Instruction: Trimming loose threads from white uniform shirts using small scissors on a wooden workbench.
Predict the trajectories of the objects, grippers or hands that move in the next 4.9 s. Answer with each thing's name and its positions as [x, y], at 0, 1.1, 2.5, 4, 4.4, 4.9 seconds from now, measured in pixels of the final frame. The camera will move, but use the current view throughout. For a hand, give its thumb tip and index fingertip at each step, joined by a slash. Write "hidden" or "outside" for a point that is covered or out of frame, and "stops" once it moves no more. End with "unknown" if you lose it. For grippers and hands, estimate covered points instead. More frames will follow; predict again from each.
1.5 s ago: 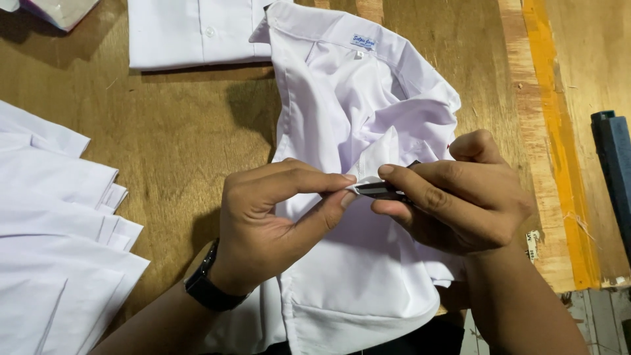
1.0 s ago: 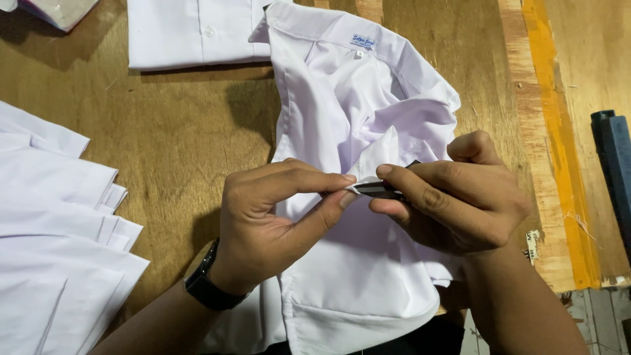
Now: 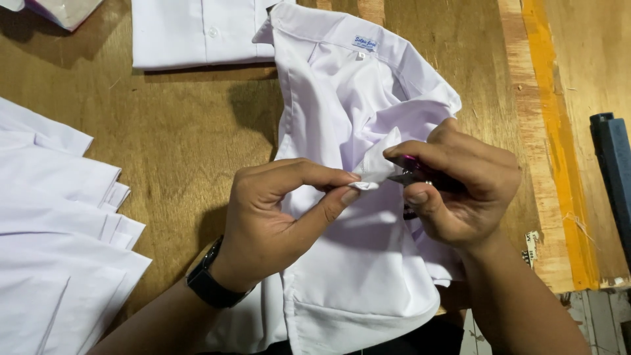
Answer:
white uniform shirt: [355, 177] [352, 190] [358, 185] [364, 187] [356, 181] [356, 179]
black and pink thread snips: [419, 173] [418, 167] [409, 220] [488, 88] [407, 239] [362, 225]
left hand: [356, 193]/[354, 183] [340, 174]/[334, 155] [319, 161]/[332, 167] [346, 198]/[358, 216] [331, 169]/[335, 198] [328, 166]/[344, 182]
right hand: [413, 191]/[397, 148] [379, 160]/[388, 161] [388, 225]/[370, 178] [447, 78]/[467, 110] [347, 230]/[352, 204] [373, 223]/[343, 196]

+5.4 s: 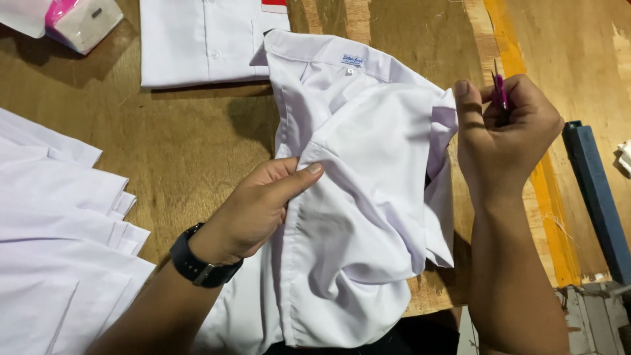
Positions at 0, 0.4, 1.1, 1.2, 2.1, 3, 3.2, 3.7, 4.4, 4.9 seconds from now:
white uniform shirt: [350, 187] [309, 179] [311, 181] [311, 180] [294, 179] [288, 175] [288, 174] [289, 176] [285, 177] [289, 174]
black and pink thread snips: [501, 94] [413, 177] [431, 108] [446, 102] [382, 171] [433, 223] [427, 224] [406, 231] [410, 186] [414, 174]
left hand: [319, 169]/[342, 173] [187, 92]/[200, 83] [184, 79]/[184, 94] [187, 82]/[184, 90] [286, 201]/[279, 187] [344, 210]/[349, 195] [342, 209]/[348, 195] [344, 207]/[353, 195] [342, 205]/[347, 193] [342, 202]/[351, 197]
right hand: [462, 77]/[477, 114] [385, 194]/[381, 170] [406, 126]/[412, 99] [415, 114]/[421, 97] [379, 192]/[372, 167] [371, 207]/[379, 191] [361, 207]/[366, 190] [363, 202]/[364, 197] [366, 185]/[370, 182] [416, 194]/[397, 166]

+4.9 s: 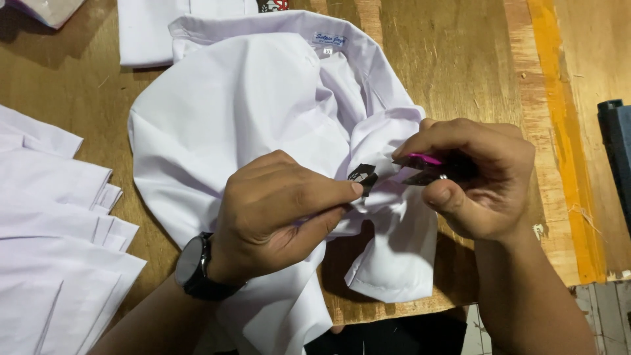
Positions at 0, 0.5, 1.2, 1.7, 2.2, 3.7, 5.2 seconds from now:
black and pink thread snips: [429, 167] [436, 173] [411, 168] [415, 163] [411, 193] [407, 201] [408, 190]
left hand: [343, 200]/[354, 195] [346, 195]/[353, 199] [350, 197]/[360, 203] [346, 200]/[353, 199] [348, 217]/[356, 209] [349, 222]/[360, 213] [344, 208]/[352, 199]
right hand: [430, 192]/[408, 156] [396, 185]/[393, 168] [379, 180]/[374, 174] [424, 172]/[394, 146] [409, 214]/[398, 173] [400, 226]/[387, 184] [383, 206]/[368, 196]

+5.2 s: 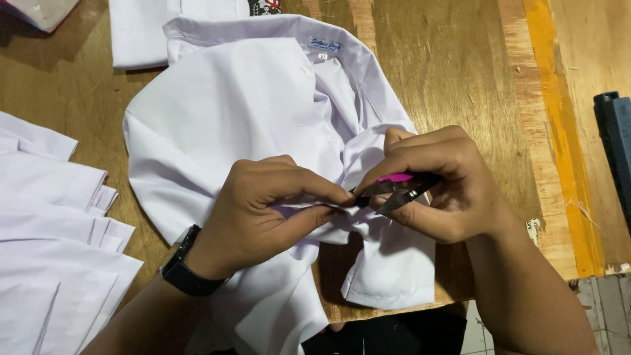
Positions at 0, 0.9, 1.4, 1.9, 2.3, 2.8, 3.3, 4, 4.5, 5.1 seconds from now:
white uniform shirt: [280, 173] [284, 182] [298, 181] [298, 177] [296, 179] [297, 188] [272, 209] [287, 206] [286, 203] [282, 199]
black and pink thread snips: [399, 187] [437, 71] [411, 92] [412, 91] [407, 92] [411, 88] [319, 250] [391, 159] [384, 159] [404, 134]
left hand: [337, 206]/[344, 197] [333, 214]/[336, 206] [333, 241]/[339, 236] [304, 153]/[307, 136] [296, 140]/[288, 132] [194, 78]/[202, 93] [257, 119]/[261, 119] [339, 198]/[352, 171] [342, 200]/[315, 215] [310, 163]/[287, 223]
right hand: [375, 204]/[360, 194] [400, 94]/[409, 93] [384, 105]/[397, 120] [386, 104]/[398, 121] [385, 111]/[391, 111] [387, 110]/[393, 110] [308, 241]/[305, 224] [345, 164]/[345, 147] [349, 161]/[345, 161] [371, 142]/[362, 153]

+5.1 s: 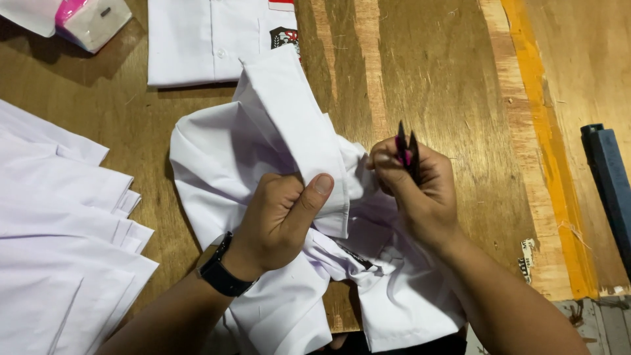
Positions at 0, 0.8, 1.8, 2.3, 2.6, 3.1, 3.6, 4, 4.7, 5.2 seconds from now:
white uniform shirt: [296, 207] [264, 211] [280, 226] [286, 233] [293, 241] [291, 233] [277, 242] [294, 236] [293, 235] [326, 252]
black and pink thread snips: [407, 153] [380, 131] [451, 175] stops
left hand: [323, 175]/[299, 229] [161, 54]/[236, 66] [215, 85]/[248, 102] [228, 94]/[257, 100] [224, 89]/[249, 114] [224, 90]/[252, 105] [240, 92]/[263, 109] [215, 86]/[248, 94] [311, 190]/[328, 170] [293, 290]/[291, 283]
right hand: [377, 159]/[369, 168] [368, 139]/[379, 132] [397, 243]/[398, 233] [353, 306]/[394, 267] [391, 282]/[394, 273] [480, 268]/[538, 240] [297, 248]/[331, 181] [421, 145]/[425, 124] [451, 185]/[470, 165] [404, 260]/[392, 254]

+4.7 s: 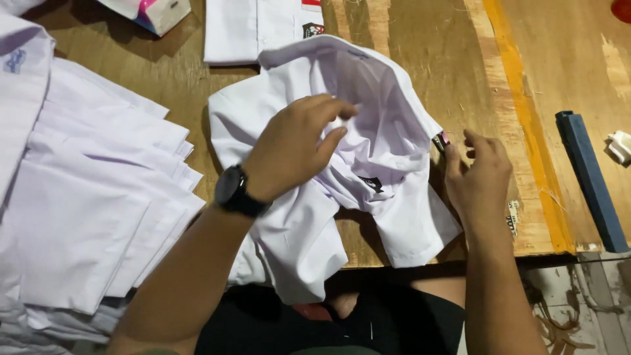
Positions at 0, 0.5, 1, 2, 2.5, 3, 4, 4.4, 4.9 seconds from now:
white uniform shirt: [325, 168] [356, 168] [355, 168] [368, 191] [366, 180] [364, 182] [377, 189] [378, 169] [361, 144]
left hand: [343, 129]/[355, 115] [325, 208]/[324, 201] [301, 127]/[277, 116] [383, 299]/[383, 285] [405, 248]/[393, 248] [390, 260]/[386, 263] [441, 185]/[456, 172] [425, 147]/[434, 144] [413, 156]/[411, 94]
right hand: [451, 148]/[467, 132] [414, 188]/[405, 177] [399, 218]/[388, 209] [401, 252]/[407, 213] [375, 280]/[391, 230] [401, 222]/[396, 227] [420, 181]/[417, 173] [406, 163]/[404, 156] [404, 158]/[404, 145]

